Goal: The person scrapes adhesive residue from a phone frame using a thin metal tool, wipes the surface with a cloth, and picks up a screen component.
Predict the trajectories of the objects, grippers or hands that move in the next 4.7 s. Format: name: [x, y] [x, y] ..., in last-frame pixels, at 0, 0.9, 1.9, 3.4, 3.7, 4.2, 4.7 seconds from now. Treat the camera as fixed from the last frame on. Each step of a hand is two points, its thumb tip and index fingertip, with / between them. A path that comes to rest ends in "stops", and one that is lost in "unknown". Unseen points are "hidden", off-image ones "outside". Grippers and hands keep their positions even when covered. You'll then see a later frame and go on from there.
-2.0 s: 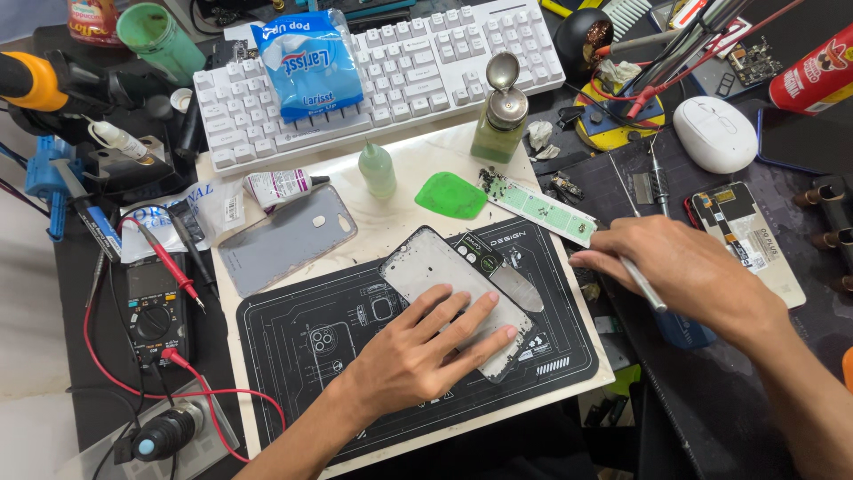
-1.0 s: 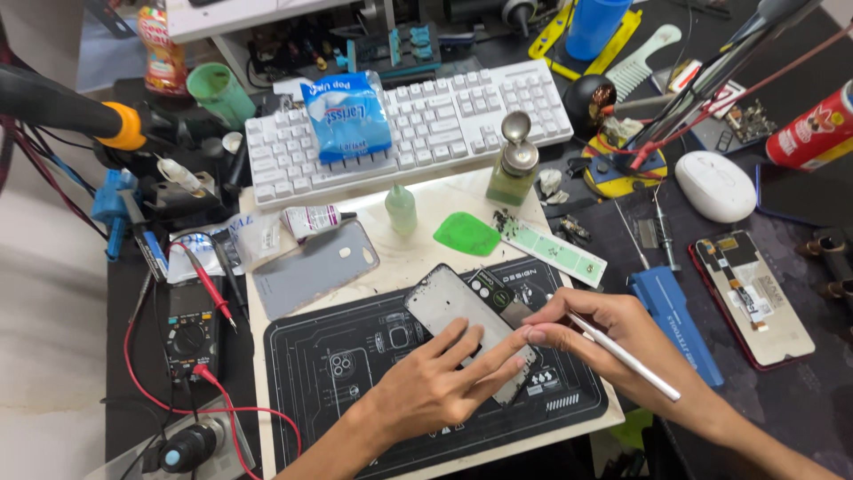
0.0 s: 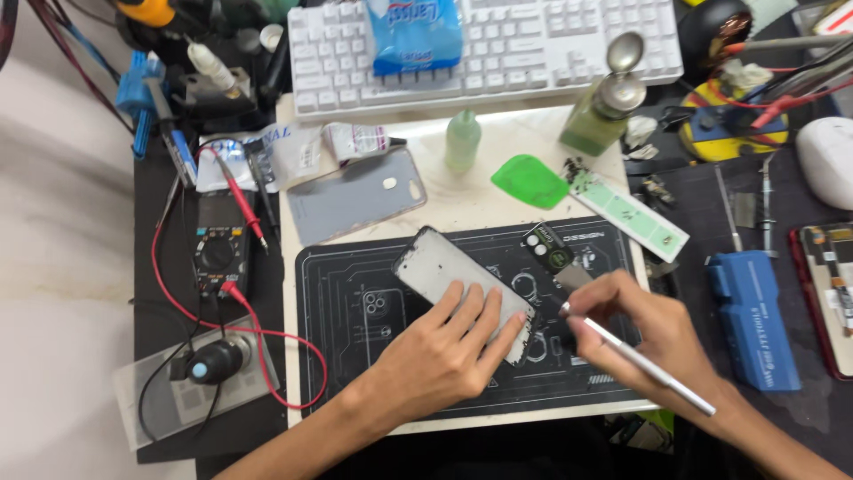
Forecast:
silver phone frame with black edges: [464, 289] [450, 306] [447, 309] stops
silver precision knife: [630, 355] [579, 371] [573, 360] [568, 354] [565, 354] [576, 364] [577, 366]
left hand: [484, 346]/[515, 306] [465, 353]/[496, 312] stops
right hand: [574, 328]/[578, 306] [535, 349]/[543, 329] [535, 351]/[538, 330] [532, 352]/[535, 331] [530, 352]/[533, 334] [533, 351]/[543, 338] [534, 353]/[543, 338]

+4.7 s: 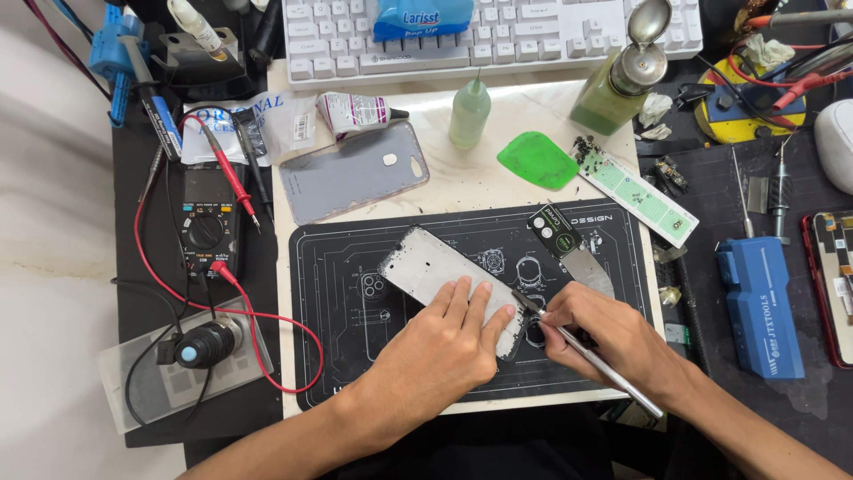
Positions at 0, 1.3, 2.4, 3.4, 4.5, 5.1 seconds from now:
silver precision knife: [588, 353] [577, 344] [572, 340] [571, 337] [570, 344] [562, 337]
left hand: [470, 342]/[501, 299] [470, 346]/[499, 301] [469, 345]/[500, 302] [468, 345]/[497, 300] [442, 335]/[471, 292] [446, 345]/[480, 300]
right hand: [544, 338]/[554, 324] [529, 327]/[540, 314] [525, 326]/[534, 308] [522, 324]/[535, 307] [526, 332]/[535, 315] [524, 330]/[532, 315]

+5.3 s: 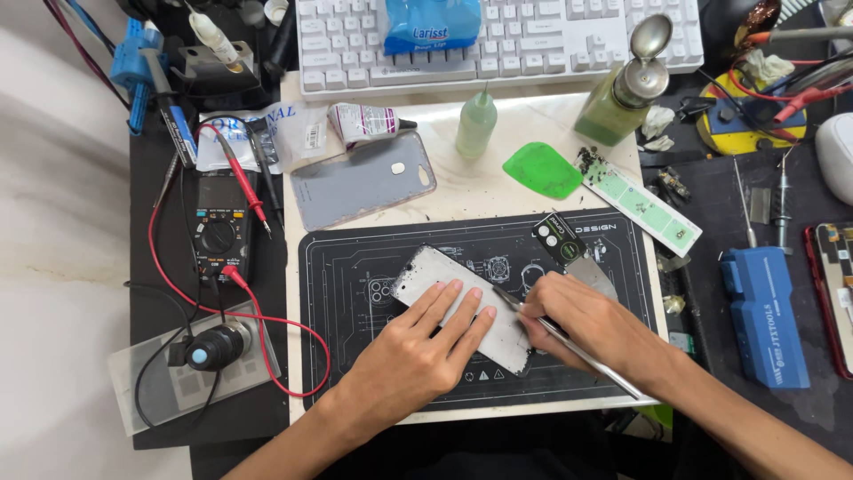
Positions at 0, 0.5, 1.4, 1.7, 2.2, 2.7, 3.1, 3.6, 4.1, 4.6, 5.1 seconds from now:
silver precision knife: [568, 343] [568, 346] [559, 338] [558, 336] [599, 348] [595, 348] [591, 349] [593, 346] [595, 344] [592, 349] [567, 333]
right hand: [524, 331]/[534, 318] [522, 332]/[532, 319] [524, 333]/[530, 317] [522, 330]/[527, 314] [544, 330]/[547, 312] [546, 331]/[543, 313] [543, 339]/[543, 317] [549, 337]/[542, 318] [541, 330]/[540, 316] [540, 335]/[544, 321] [524, 328]/[528, 310]

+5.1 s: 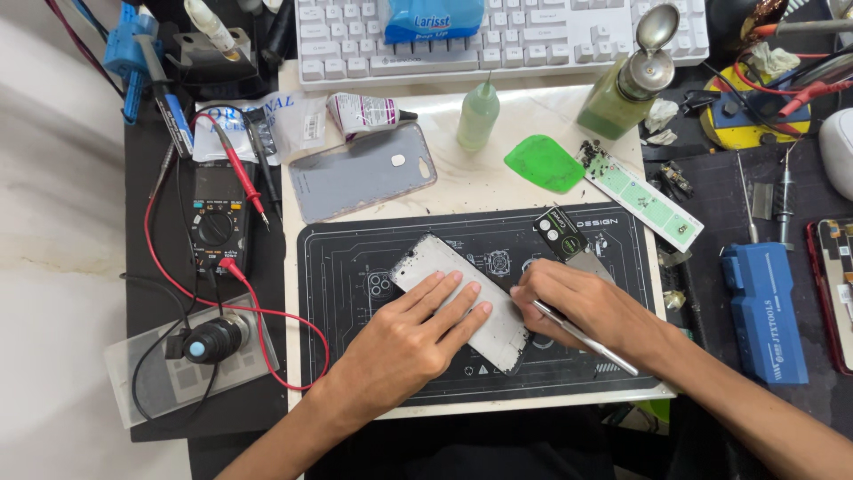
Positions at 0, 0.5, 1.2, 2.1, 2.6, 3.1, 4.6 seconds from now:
silver precision knife: [566, 327] [573, 333] [568, 331] [563, 346] [561, 343] [550, 336] [545, 329]

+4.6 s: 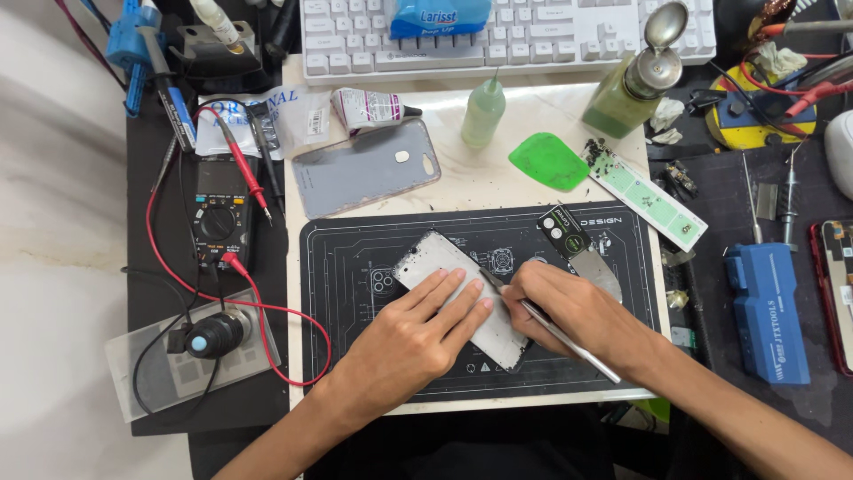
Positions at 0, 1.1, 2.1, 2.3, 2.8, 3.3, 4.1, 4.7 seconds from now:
silver precision knife: [550, 327] [598, 367] [589, 355] [591, 368] [589, 374] [577, 353] [566, 345] [550, 335]
right hand: [513, 321]/[521, 301] [546, 335]/[553, 320] [547, 343]/[551, 317] [543, 346]/[547, 322] [542, 346]/[549, 325] [534, 333]/[541, 315] [519, 324]/[529, 307] [502, 319]/[519, 300]

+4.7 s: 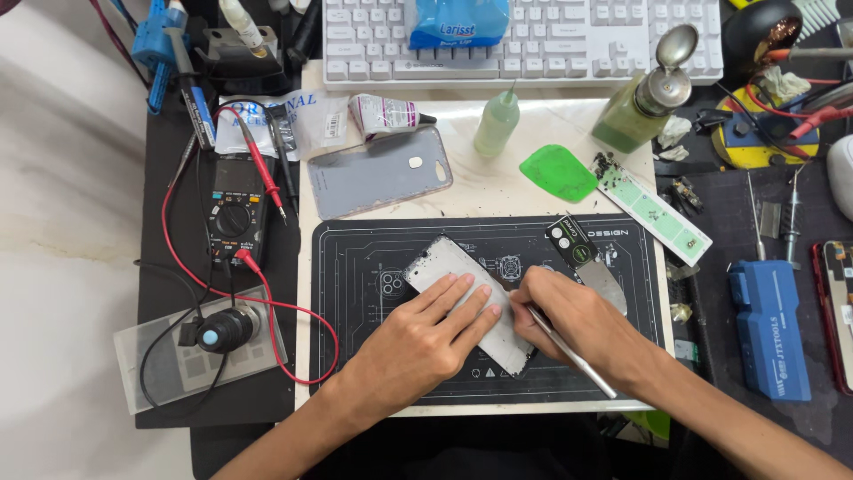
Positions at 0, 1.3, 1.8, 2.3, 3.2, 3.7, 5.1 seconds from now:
silver phone frame with black edges: [471, 305] [483, 317] stops
silver precision knife: [557, 339] [591, 361] [578, 348] [560, 335] [596, 332] [604, 359] [589, 350]
left hand: [457, 339]/[490, 304] [476, 350]/[507, 314] [475, 349]/[504, 312] [474, 348]/[502, 312] [470, 349]/[501, 311] stops
right hand: [510, 322]/[528, 304] [546, 344]/[553, 327] [536, 341]/[545, 322] [520, 328]/[524, 312] [545, 313]/[543, 295] [547, 336]/[559, 322] [540, 338]/[547, 319]

